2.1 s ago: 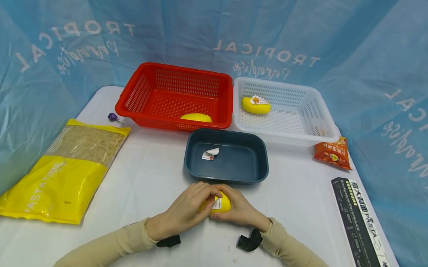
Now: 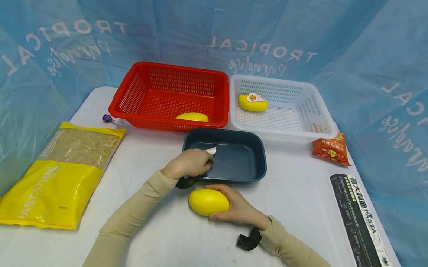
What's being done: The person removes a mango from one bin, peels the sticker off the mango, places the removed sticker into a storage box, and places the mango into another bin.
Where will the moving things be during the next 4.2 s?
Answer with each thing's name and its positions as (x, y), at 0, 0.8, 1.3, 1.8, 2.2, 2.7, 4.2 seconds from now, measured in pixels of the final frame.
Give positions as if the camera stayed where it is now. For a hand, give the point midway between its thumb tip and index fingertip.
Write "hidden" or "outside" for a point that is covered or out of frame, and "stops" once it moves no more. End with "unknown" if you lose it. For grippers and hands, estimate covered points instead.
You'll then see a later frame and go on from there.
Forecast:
yellow mango: (209, 202) (209, 202) (209, 202) (209, 202) (208, 203) (207, 205) (209, 113)
left hand: (208, 165) (207, 151) (180, 112) (133, 97) (120, 100) (119, 102) (118, 103)
right hand: (204, 200) (203, 200) (204, 200) (203, 201) (203, 202) (203, 203) (205, 113)

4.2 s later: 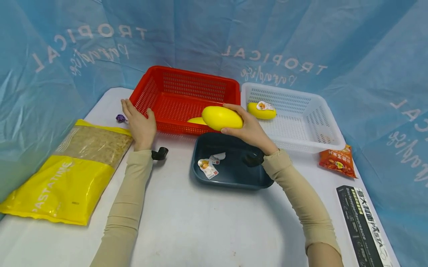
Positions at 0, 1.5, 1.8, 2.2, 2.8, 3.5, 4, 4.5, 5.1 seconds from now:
yellow mango: (222, 118) (208, 104) (210, 107) (211, 108) stops
left hand: (134, 104) (133, 104) (133, 104) (134, 104) (134, 104) (136, 104) (135, 103) (183, 112) (222, 136)
right hand: (218, 118) (204, 103) (204, 104) (204, 104) (204, 108) (218, 120) (230, 128) (267, 122) (328, 130)

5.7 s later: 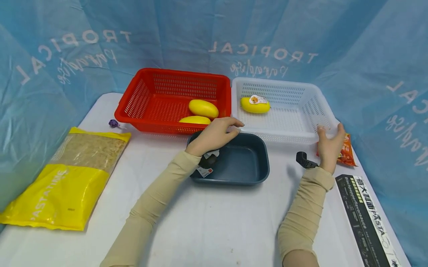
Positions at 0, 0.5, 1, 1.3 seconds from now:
left hand: (236, 129) (252, 125) (259, 108) (261, 100)

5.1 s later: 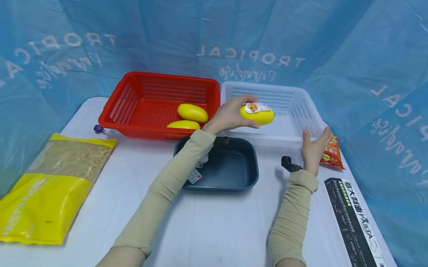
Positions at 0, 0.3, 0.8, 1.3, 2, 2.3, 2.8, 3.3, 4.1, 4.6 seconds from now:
yellow mango with greenish tip: (257, 114) (253, 126) (235, 151) (221, 170) (210, 207) (206, 214) (202, 214) (201, 213) (200, 212) (200, 216)
white fruit sticker: (257, 108) (253, 120) (234, 144) (222, 164) (210, 202) (208, 210) (204, 210) (200, 210) (202, 207) (205, 208)
left hand: (253, 114) (249, 125) (230, 150) (218, 170) (207, 206) (204, 214) (199, 213) (197, 210) (185, 211) (191, 205)
right hand: (314, 129) (314, 129) (315, 127) (302, 115) (239, 144) (227, 172) (208, 202) (201, 209) (201, 207) (199, 212)

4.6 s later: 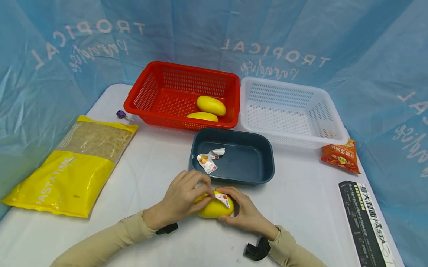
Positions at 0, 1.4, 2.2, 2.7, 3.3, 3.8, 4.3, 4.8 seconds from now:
white fruit sticker: (221, 198) (227, 206) (232, 172) (239, 161) (234, 158) (231, 164) (232, 163) (233, 161)
left hand: (208, 195) (228, 199) (233, 160) (237, 146) (234, 147) (232, 153) (231, 158) (231, 161)

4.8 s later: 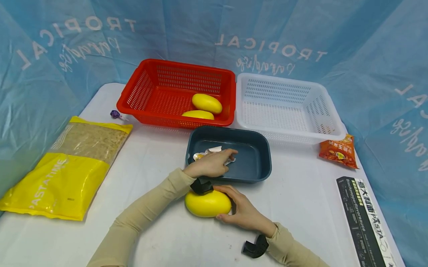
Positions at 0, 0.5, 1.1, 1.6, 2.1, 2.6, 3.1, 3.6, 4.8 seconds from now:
yellow mango with greenish tip: (208, 203) (208, 204) (208, 204) (208, 203) (208, 204) (208, 203) (213, 177) (225, 134) (216, 91)
left hand: (228, 160) (231, 157) (214, 129) (151, 96) (125, 96) stops
right hand: (209, 200) (210, 200) (209, 201) (209, 201) (210, 202) (211, 200) (217, 176) (229, 134) (217, 91)

